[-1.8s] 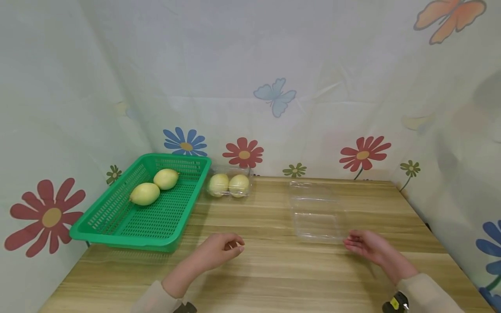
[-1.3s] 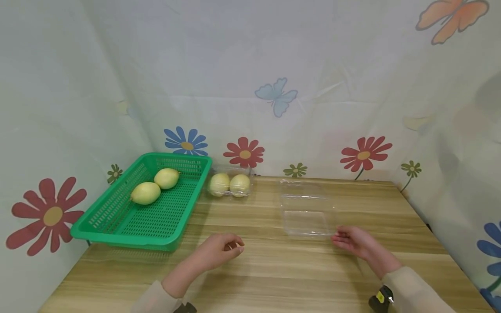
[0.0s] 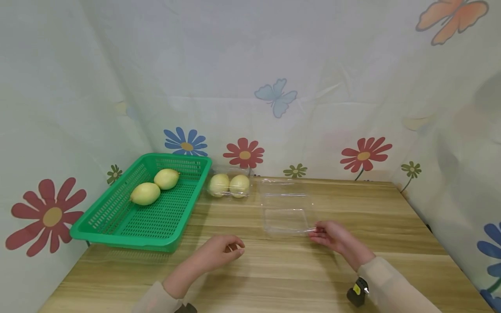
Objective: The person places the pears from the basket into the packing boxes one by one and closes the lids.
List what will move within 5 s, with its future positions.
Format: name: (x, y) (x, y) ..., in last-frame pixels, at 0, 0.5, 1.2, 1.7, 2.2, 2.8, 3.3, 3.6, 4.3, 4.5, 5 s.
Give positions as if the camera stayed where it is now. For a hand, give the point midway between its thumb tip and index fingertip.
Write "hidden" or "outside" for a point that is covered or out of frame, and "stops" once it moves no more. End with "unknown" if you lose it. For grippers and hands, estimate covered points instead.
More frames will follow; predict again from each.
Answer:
left hand: (239, 248) (235, 250) (219, 212) (196, 170) (177, 156) (152, 166) (152, 179) (153, 184) (151, 191) stops
right hand: (308, 224) (304, 224) (302, 224) (302, 224) (302, 224) (299, 225) stops

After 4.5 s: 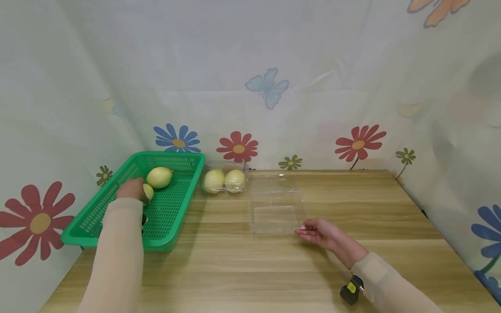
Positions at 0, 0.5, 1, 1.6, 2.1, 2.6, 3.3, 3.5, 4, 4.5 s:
pale yellow pear: (145, 192) (146, 195) (147, 190) (142, 163) (153, 148) (176, 144) (216, 168) (227, 176) (256, 189) (280, 194)
left hand: (144, 191) (145, 193) (146, 189) (141, 162) (153, 144) (174, 142) (212, 165) (223, 172) (251, 186) (273, 190)

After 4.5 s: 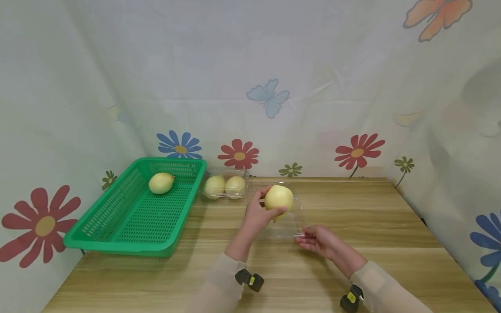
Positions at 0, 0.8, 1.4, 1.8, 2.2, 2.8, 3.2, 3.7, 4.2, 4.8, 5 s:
pale yellow pear: (279, 200) (288, 213) (290, 219) (290, 219) (290, 218) stops
left hand: (273, 196) (284, 207) (286, 213) (286, 213) (286, 213) (284, 210) (284, 206) (278, 190) (266, 175) (234, 154) (218, 151)

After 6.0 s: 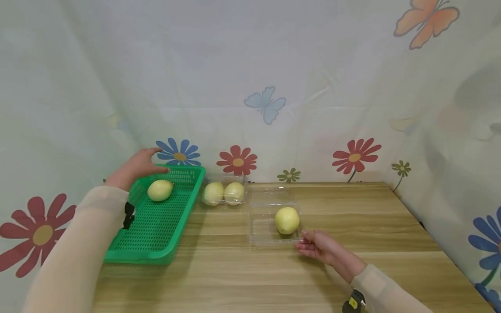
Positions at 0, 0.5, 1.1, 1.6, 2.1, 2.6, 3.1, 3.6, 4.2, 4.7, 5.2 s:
pale yellow pear: (160, 190) (160, 190) (164, 188) (167, 187) (167, 187) (169, 188) (171, 192) (170, 196) (167, 192) (164, 172) (169, 165)
left hand: (163, 159) (159, 175) (163, 187) (166, 188) (165, 188) (167, 190) (169, 191) (170, 194) (167, 190) (163, 168) (169, 161)

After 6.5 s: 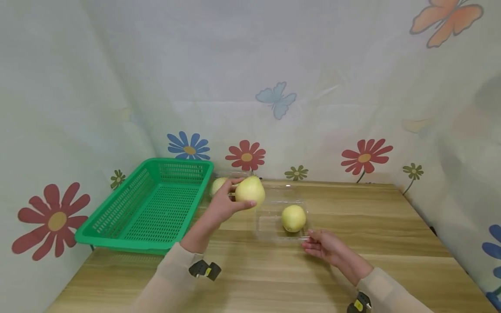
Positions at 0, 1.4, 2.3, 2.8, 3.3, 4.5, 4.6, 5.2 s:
pale yellow pear: (250, 192) (274, 215) (275, 221) (273, 223) stops
left hand: (245, 189) (271, 213) (271, 222) (270, 226) (272, 212) (243, 218) (241, 219) (240, 223)
right hand: (300, 233) (300, 232) (299, 233) (299, 234) (300, 235) (325, 210) (325, 208) (325, 199)

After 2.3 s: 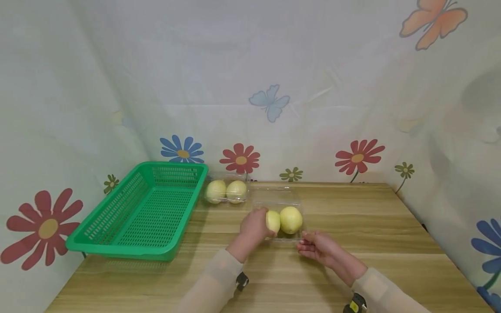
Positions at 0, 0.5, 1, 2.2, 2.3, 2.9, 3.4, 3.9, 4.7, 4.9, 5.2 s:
left hand: (266, 224) (266, 227) (267, 214) (239, 221) (236, 221) (236, 226) (243, 230) stops
right hand: (295, 234) (294, 235) (295, 236) (320, 211) (320, 209) (320, 199) (306, 201) (295, 201) (289, 200) (289, 200) (289, 196)

